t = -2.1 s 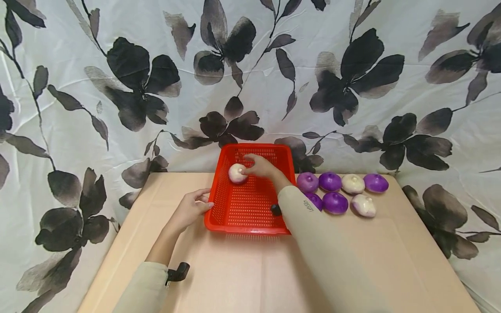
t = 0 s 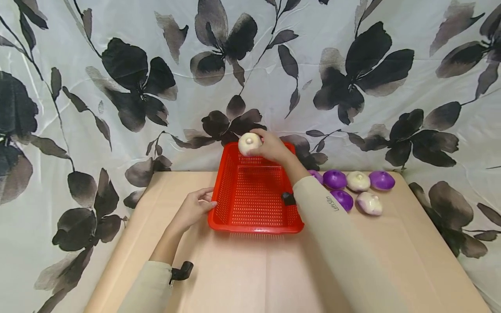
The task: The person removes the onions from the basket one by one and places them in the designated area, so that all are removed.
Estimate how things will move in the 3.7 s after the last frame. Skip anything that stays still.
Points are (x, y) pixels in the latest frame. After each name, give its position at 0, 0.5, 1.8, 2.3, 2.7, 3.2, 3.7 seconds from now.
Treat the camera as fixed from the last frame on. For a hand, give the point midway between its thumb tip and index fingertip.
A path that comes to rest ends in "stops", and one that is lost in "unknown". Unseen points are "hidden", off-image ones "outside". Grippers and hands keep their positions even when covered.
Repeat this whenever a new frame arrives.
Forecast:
white onion: (250, 144) (277, 129) (393, 183) (398, 199) (395, 201) stops
right hand: (247, 142) (274, 127) (395, 180) (405, 197) stops

